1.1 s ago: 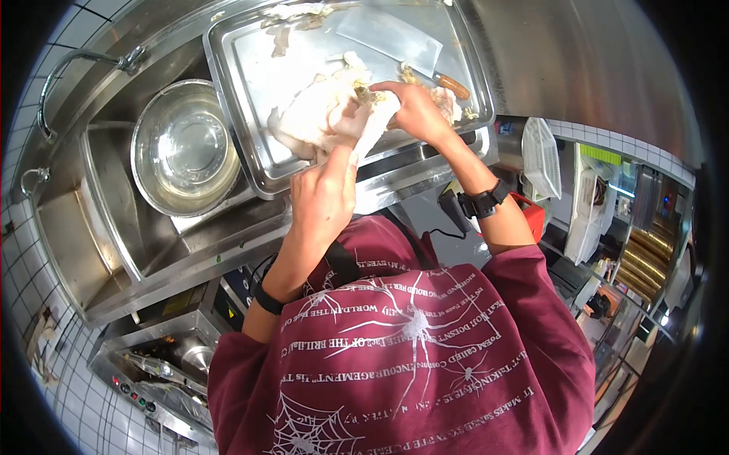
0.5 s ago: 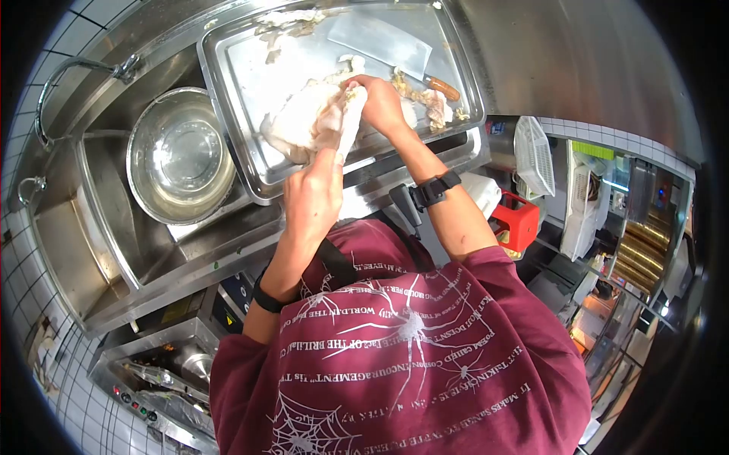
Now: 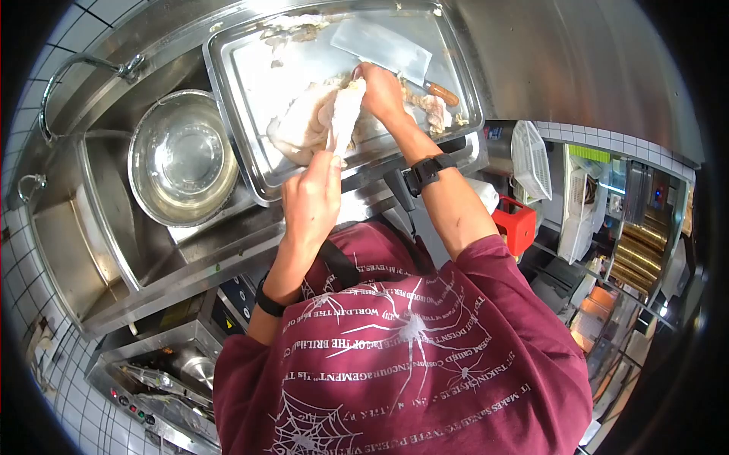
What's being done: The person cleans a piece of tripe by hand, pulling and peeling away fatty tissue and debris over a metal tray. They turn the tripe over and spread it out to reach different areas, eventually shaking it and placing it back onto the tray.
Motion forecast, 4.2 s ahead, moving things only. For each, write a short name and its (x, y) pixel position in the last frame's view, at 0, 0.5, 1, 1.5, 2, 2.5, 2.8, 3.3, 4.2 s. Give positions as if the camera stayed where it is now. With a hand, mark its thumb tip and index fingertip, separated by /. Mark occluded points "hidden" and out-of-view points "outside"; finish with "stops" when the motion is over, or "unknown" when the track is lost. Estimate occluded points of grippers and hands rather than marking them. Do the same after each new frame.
pale piece of raw tripe: (322, 119) (322, 117) (323, 122) (318, 122) (328, 126) (342, 135) (349, 125) (402, 68) (359, 85)
left hand: (335, 164)/(335, 161) (319, 167)/(319, 167) (293, 163)/(297, 165) (328, 200)/(325, 191) (330, 198)/(327, 187) (354, 118)/(372, 107) (353, 97)/(353, 91) (444, 8)/outside outside
right hand: (364, 91)/(360, 78) (346, 80)/(347, 84) (377, 110)/(366, 106) (352, 148)/(350, 136) (406, 145)/(409, 143) (432, 149)/(426, 140) (460, 132)/(458, 122) (513, 72)/(515, 54) (402, 62)/(398, 76)

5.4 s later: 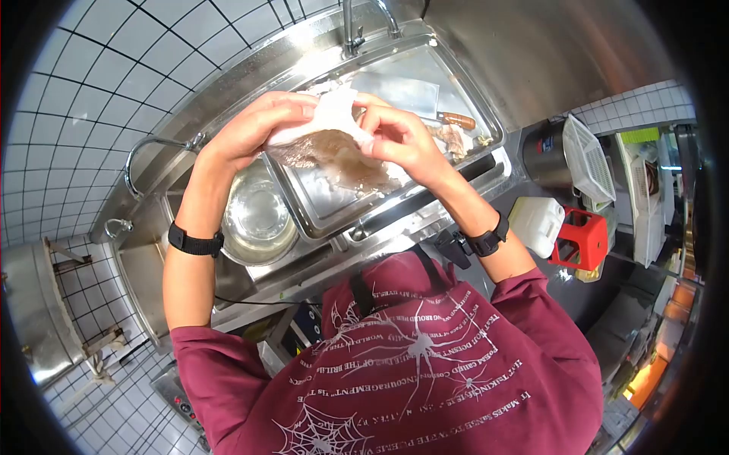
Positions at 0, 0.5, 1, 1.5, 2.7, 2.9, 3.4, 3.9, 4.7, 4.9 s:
pale piece of raw tripe: (333, 144) (344, 133) (344, 146) (355, 145) (366, 148) (357, 155) (341, 175) (312, 167) (346, 113) (346, 108)
left hand: (311, 112)/(327, 115) (353, 140)/(356, 146) (325, 134)/(332, 146) (327, 132)/(314, 154) (307, 159)/(293, 187) (300, 160)/(286, 192) (266, 177)/(254, 212) (160, 179)/(163, 210) (323, 30)/(347, 50) (337, 23)/(356, 41)
right hand: (366, 148)/(372, 145) (363, 169)/(363, 158) (353, 156)/(350, 120) (361, 116)/(353, 125) (422, 116)/(393, 107) (425, 91)/(407, 85) (424, 70)/(416, 68) (436, 61)/(427, 59) (393, 117)/(394, 100) (355, 117)/(361, 104)

